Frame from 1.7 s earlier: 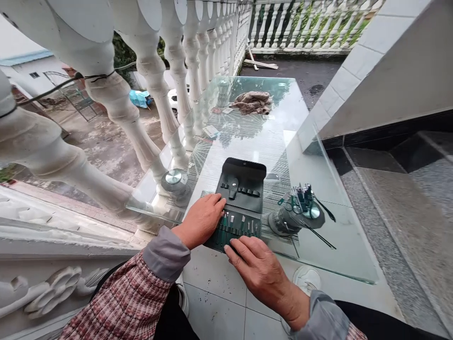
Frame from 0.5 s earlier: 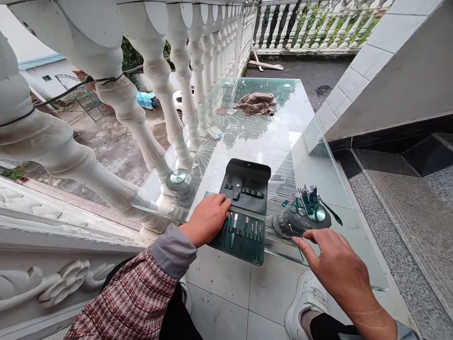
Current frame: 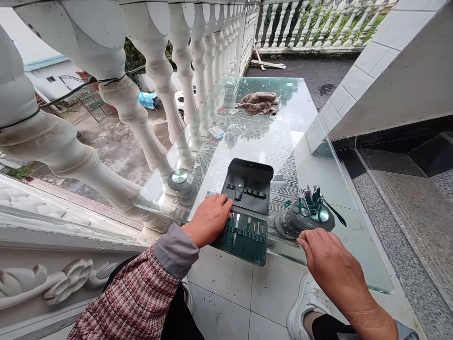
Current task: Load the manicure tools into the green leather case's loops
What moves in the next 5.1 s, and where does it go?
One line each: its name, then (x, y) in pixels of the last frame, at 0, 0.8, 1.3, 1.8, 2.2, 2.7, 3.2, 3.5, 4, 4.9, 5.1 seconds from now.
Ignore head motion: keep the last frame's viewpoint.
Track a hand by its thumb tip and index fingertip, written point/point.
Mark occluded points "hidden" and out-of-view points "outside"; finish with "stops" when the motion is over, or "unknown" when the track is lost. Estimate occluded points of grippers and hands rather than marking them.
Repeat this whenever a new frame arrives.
slim green manicure tool: (322, 242) (359, 223) (318, 228) (271, 223) (260, 215) (258, 215) (254, 214) (249, 218) (248, 221) (245, 224) (243, 225)
right hand: (299, 239)/(304, 246) (361, 221)/(361, 216) (316, 224)/(318, 211) (271, 215)/(274, 208) (258, 211)/(260, 204) (258, 210)/(257, 206) (254, 209)/(255, 209) (253, 211)/(251, 215) (255, 212)/(254, 226) (251, 218)/(244, 218) (250, 220)/(244, 224)

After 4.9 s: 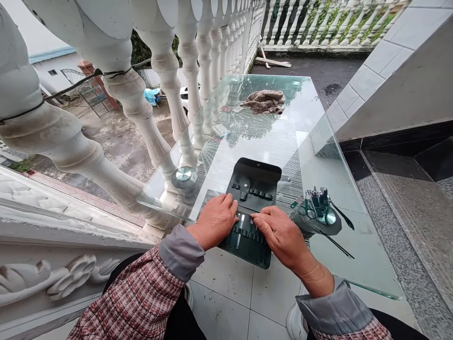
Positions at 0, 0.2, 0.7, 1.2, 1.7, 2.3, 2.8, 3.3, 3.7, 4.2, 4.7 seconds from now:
slim green manicure tool: (339, 246) (339, 246) (339, 246) (339, 246) (336, 234) (332, 223) (267, 219) (251, 219) (250, 218) (245, 222) (244, 226)
right hand: (258, 219)/(250, 218) (256, 220)/(249, 224) (253, 224)/(246, 221) (264, 224)/(257, 215) (330, 235)/(337, 242) (331, 226)/(334, 230) (265, 216)/(267, 208) (250, 208)/(253, 203) (250, 210)/(251, 204) (249, 211)/(247, 213) (250, 217)/(245, 220)

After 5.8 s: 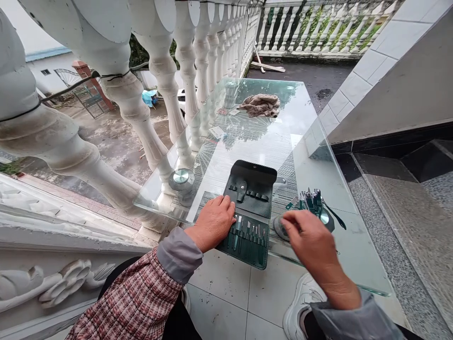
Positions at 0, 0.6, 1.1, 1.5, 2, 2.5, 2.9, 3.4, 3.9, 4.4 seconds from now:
thin dark manicure pick: hidden (308, 224) (300, 213) (280, 222) (257, 219) (252, 218) (250, 217) (243, 222) (245, 224) (244, 226)
right hand: (284, 220)/(283, 222) (311, 226)/(314, 233) (301, 219)/(301, 225) (279, 216)/(279, 222) (256, 214)/(263, 209) (250, 209)/(260, 205) (249, 212)/(251, 205) (248, 217)/(243, 222) (265, 214)/(256, 210) (256, 213)/(245, 212)

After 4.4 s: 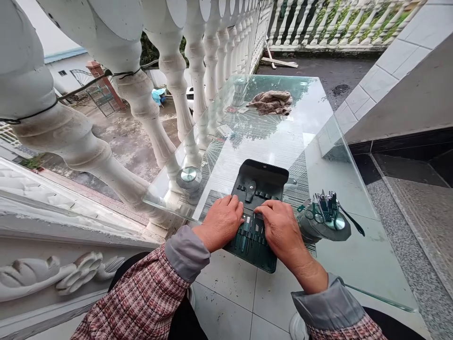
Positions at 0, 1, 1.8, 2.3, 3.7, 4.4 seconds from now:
green and silver nail clipper: hidden hidden hidden (332, 203) (318, 193) (322, 183)
left hand: (243, 221)/(241, 206) (243, 221)/(241, 206) (263, 277)/(275, 253) (274, 269)/(284, 246) (247, 183)/(251, 178) (249, 188)/(254, 174)
right hand: (265, 213)/(253, 212) (270, 221)/(256, 220) (297, 237)/(285, 228) (297, 231)/(285, 223) (315, 193)/(314, 188) (318, 185)/(318, 179)

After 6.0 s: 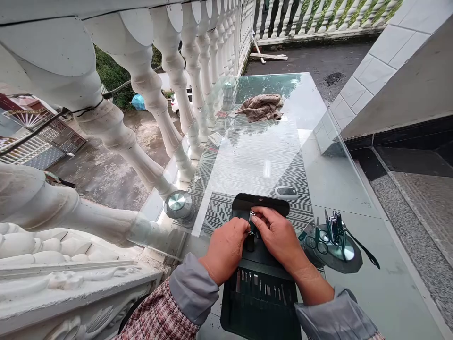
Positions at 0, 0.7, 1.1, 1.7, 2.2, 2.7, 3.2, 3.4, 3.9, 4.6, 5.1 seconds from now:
green and silver nail clipper: (252, 220) (251, 229) (251, 233) hidden hidden hidden hidden hidden hidden hidden hidden
green-handled cuticle nipper: (360, 244) (360, 244) (360, 244) (360, 244) (360, 244) (360, 238) (318, 267) (304, 268) (292, 257) (284, 247) (285, 247)
left hand: (241, 232)/(247, 237) (244, 230)/(248, 236) (245, 231)/(247, 237) (245, 238)/(251, 240) (250, 236)/(254, 235) stops
right hand: (255, 216)/(250, 211) (253, 220)/(247, 226) (255, 223)/(249, 228) (353, 226)/(350, 212) (376, 237)/(370, 234) (369, 240)/(369, 250) (324, 257)/(327, 268) (315, 262)/(317, 274) (302, 261)/(302, 270) (301, 270)/(296, 264) (304, 260)/(299, 263)

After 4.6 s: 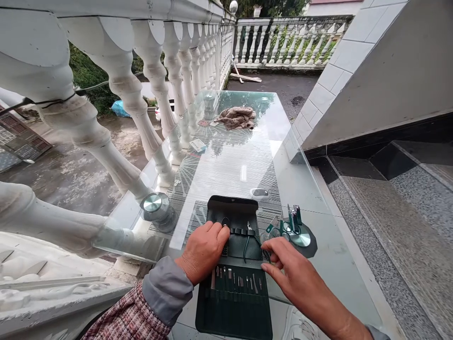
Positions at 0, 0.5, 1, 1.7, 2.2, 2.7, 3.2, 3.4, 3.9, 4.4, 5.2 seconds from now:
green leather manicure case: (234, 263) (234, 263) (234, 263) (238, 258) (237, 257) (237, 256) (237, 258) (237, 258) (238, 256) (240, 262) (243, 271)
green-handled cuticle nipper: (251, 239) (252, 237) (250, 236) (252, 231) (250, 228) (250, 231) (250, 231) (250, 231) (250, 231) (250, 231) hidden
green and silver nail clipper: (297, 216) (297, 216) (297, 216) (297, 216) (297, 216) (297, 216) (297, 217) (296, 215) (296, 216) (296, 215) (245, 219)
left hand: (221, 234)/(226, 235) (223, 234)/(226, 236) (222, 234)/(226, 237) (224, 234)/(226, 235) (223, 235)/(226, 236) (221, 233)/(225, 233) (213, 224)/(217, 221) (212, 223)/(215, 213) (217, 233)/(222, 210) (215, 235)/(225, 213) (219, 243)/(228, 221)
right hand: (266, 259)/(262, 253) (267, 248)/(263, 251) (245, 254)/(245, 260) (248, 250)/(263, 235) (245, 245)/(258, 231) (301, 217)/(299, 214) (295, 220)/(294, 214) (295, 220)/(293, 214) (298, 222)/(294, 215) (294, 220)/(292, 210) (244, 222)/(241, 212)

